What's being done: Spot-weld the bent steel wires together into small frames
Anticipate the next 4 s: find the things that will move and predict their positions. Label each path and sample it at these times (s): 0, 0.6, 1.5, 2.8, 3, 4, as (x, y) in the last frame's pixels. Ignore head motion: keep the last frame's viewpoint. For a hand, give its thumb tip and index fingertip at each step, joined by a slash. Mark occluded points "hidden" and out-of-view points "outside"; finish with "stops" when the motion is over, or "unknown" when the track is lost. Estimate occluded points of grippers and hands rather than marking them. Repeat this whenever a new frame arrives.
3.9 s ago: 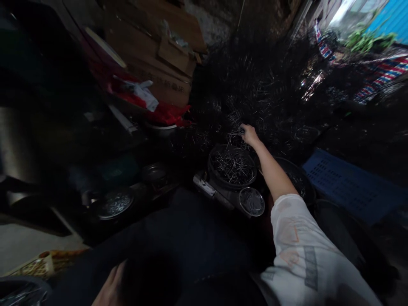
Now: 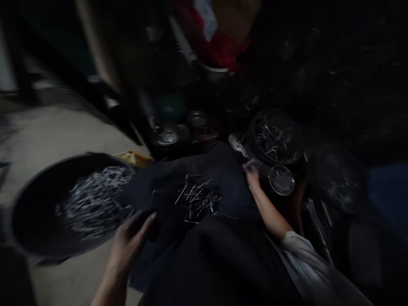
bundle of short straight steel rods: (249, 163) (196, 174) (190, 176) (182, 165) (180, 161) (178, 159)
U-shaped steel wire: hidden (168, 163) (161, 163) (151, 151) (148, 147) (146, 145)
left hand: (159, 216)/(160, 214) (171, 173)/(172, 167) (165, 175)/(161, 164) (152, 163)/(149, 153) (149, 160)/(147, 150) (145, 156)/(146, 147)
right hand: (249, 162)/(249, 163) (184, 179)/(177, 170) (178, 180)/(169, 172) (170, 170)/(162, 161) (167, 166)/(159, 158) (166, 164)/(156, 156)

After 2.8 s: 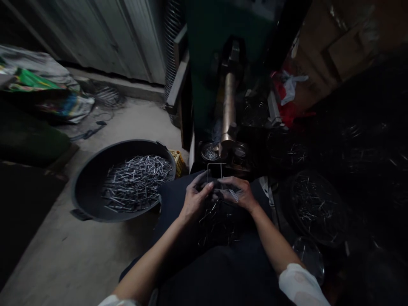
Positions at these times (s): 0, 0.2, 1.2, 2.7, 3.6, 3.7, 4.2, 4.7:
bundle of short straight steel rods: (233, 195) (233, 191) (233, 189) (264, 187) (260, 187) (259, 186) (260, 189) (234, 205)
U-shaped steel wire: (215, 172) (215, 168) (214, 166) (155, 174) hidden hidden hidden hidden
U-shaped steel wire: hidden hidden hidden hidden (215, 207) (214, 206) (205, 207) (216, 183)
left hand: (215, 183)/(209, 171) (215, 180)/(209, 167) (214, 175)/(210, 165) (157, 165)/(160, 169) (212, 213)/(210, 214) (212, 218)/(208, 215) (198, 216)/(199, 211) (216, 187)/(210, 187)
right hand: (221, 194)/(219, 183) (221, 190)/(220, 180) (221, 188)/(219, 178) (253, 187)/(253, 185) (250, 187)/(253, 187) (249, 187)/(252, 187) (249, 188)/(250, 190) (224, 204)/(220, 193)

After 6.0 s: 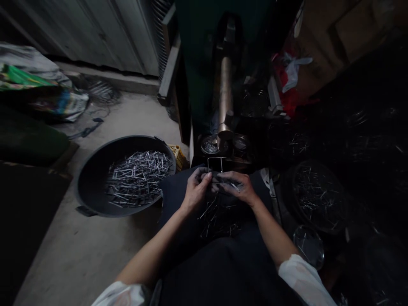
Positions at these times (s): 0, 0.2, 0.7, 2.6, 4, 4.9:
bundle of short straight steel rods: (235, 187) (234, 183) (234, 181) (255, 172) (234, 197) (234, 187)
U-shaped steel wire: hidden hidden hidden hidden (217, 180) (217, 168)
left hand: (215, 173)/(211, 173) (214, 169)/(211, 170) (213, 167)/(211, 169) (198, 188)/(193, 189) (217, 190)/(215, 184) (216, 179)/(214, 172)
right hand: (221, 187)/(218, 177) (221, 183)/(217, 174) (221, 182)/(217, 172) (249, 176)/(254, 176) (222, 198)/(219, 186) (221, 188)/(219, 176)

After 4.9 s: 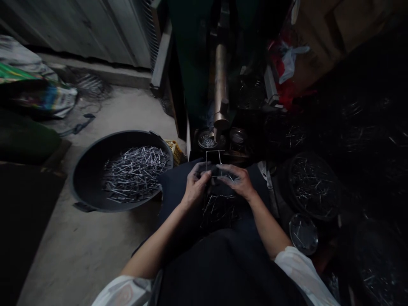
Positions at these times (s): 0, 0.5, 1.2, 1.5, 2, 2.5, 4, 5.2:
U-shaped steel wire: (214, 160) (213, 157) (211, 154) (211, 153) (211, 145) (208, 133) hidden hidden
U-shaped steel wire: hidden hidden hidden hidden hidden hidden (211, 188) (214, 163)
left hand: (213, 170)/(211, 164) (213, 168)/(211, 162) (210, 165)/(209, 159) (210, 161)/(209, 157) (211, 150)/(209, 147) (209, 136)/(207, 135) (207, 190)/(207, 190) (214, 167)/(213, 166)
right hand: (218, 179)/(217, 167) (218, 177)/(216, 165) (216, 174)/(214, 162) (216, 171)/(214, 159) (218, 158)/(222, 154) (222, 142)/(220, 143) (221, 178)/(223, 183) (220, 183)/(217, 169)

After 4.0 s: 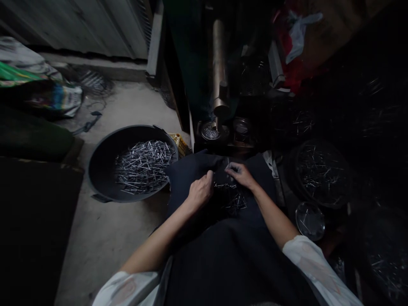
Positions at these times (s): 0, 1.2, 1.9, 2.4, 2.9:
U-shaped steel wire: (215, 178) (216, 153) (212, 145) (211, 143) (209, 131)
left hand: (211, 180)/(212, 181) (217, 158)/(215, 156) (214, 149)/(212, 148) (212, 145)/(210, 145) (210, 133)/(208, 133)
right hand: (225, 168)/(227, 173) (223, 172)/(220, 159) (221, 165)/(217, 151) (219, 161)/(216, 149) (220, 145)/(224, 143)

